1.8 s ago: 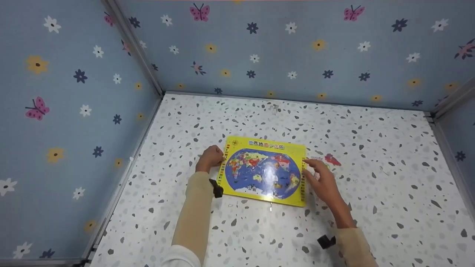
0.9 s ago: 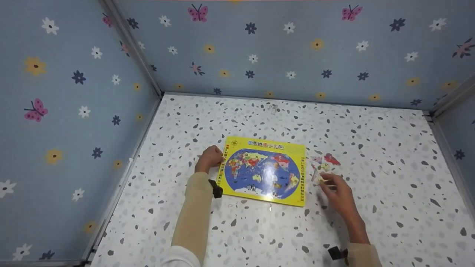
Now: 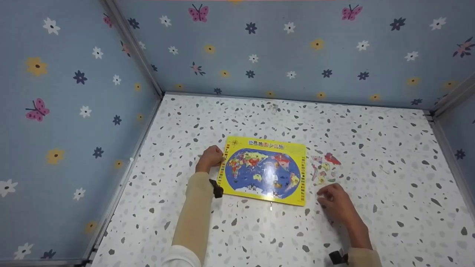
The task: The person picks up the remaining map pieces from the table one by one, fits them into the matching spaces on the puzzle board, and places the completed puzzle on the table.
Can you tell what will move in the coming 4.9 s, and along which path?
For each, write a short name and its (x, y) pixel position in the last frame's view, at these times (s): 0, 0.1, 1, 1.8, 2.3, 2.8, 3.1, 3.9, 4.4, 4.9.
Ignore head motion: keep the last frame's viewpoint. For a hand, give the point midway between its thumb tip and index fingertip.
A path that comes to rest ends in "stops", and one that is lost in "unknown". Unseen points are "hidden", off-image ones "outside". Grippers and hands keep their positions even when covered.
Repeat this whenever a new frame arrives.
tiny map puzzle piece: (321, 196) (321, 196) (319, 197) (317, 185) (312, 174) (303, 165) (299, 161) (284, 155) (274, 155) (268, 156)
right hand: (313, 192) (313, 193) (311, 193) (312, 181) (306, 172) (297, 164) (293, 160) (278, 151) (269, 151) (264, 152)

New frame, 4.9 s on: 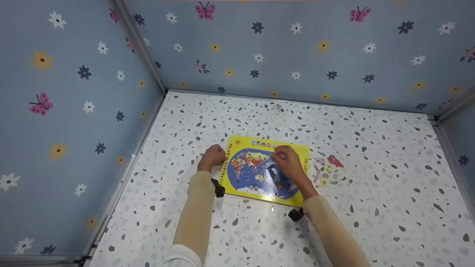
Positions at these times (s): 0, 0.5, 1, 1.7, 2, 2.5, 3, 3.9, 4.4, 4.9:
right hand: (267, 152) (260, 153) (254, 154) (253, 154) (252, 154) (252, 155) (252, 155) (253, 156) stops

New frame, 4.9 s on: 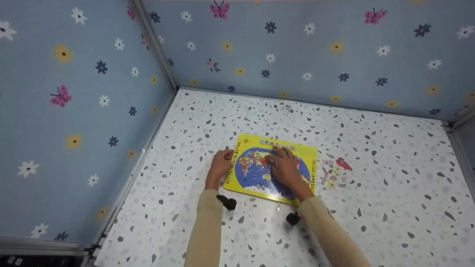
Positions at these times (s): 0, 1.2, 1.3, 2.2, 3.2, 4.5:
right hand: (264, 157) (280, 154) (283, 154) (306, 153) (337, 158) (340, 160)

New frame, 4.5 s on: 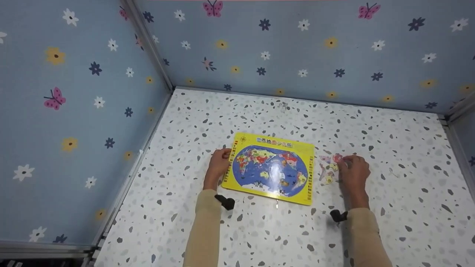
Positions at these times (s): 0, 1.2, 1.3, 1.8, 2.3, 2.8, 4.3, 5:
red map puzzle piece: (339, 159) (341, 158) (340, 157) (333, 155) (321, 154) (314, 153) (293, 157) (289, 157)
right hand: (337, 155) (340, 153) (339, 153) (331, 151) (319, 149) (311, 148) (291, 151) (288, 151)

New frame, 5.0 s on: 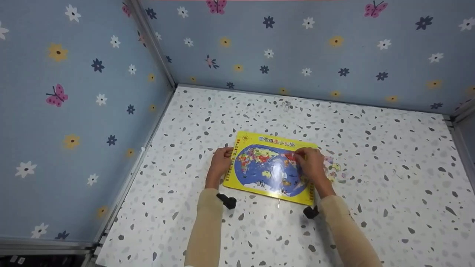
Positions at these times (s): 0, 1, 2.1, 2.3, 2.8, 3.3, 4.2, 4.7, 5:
right hand: (290, 150) (286, 151) (291, 152) (295, 151) (301, 151) (308, 152) (321, 157) unknown

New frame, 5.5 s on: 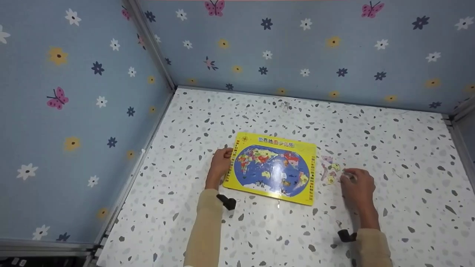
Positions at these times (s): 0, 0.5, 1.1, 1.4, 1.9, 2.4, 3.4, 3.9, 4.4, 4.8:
small pink map puzzle piece: (346, 176) (347, 177) (345, 176) (343, 176) (337, 166) (330, 161) (317, 159) (313, 159) (310, 159) (307, 159)
right hand: (339, 169) (339, 171) (339, 171) (341, 169) (335, 161) (327, 157) (314, 154) (309, 154) (306, 155) (303, 154)

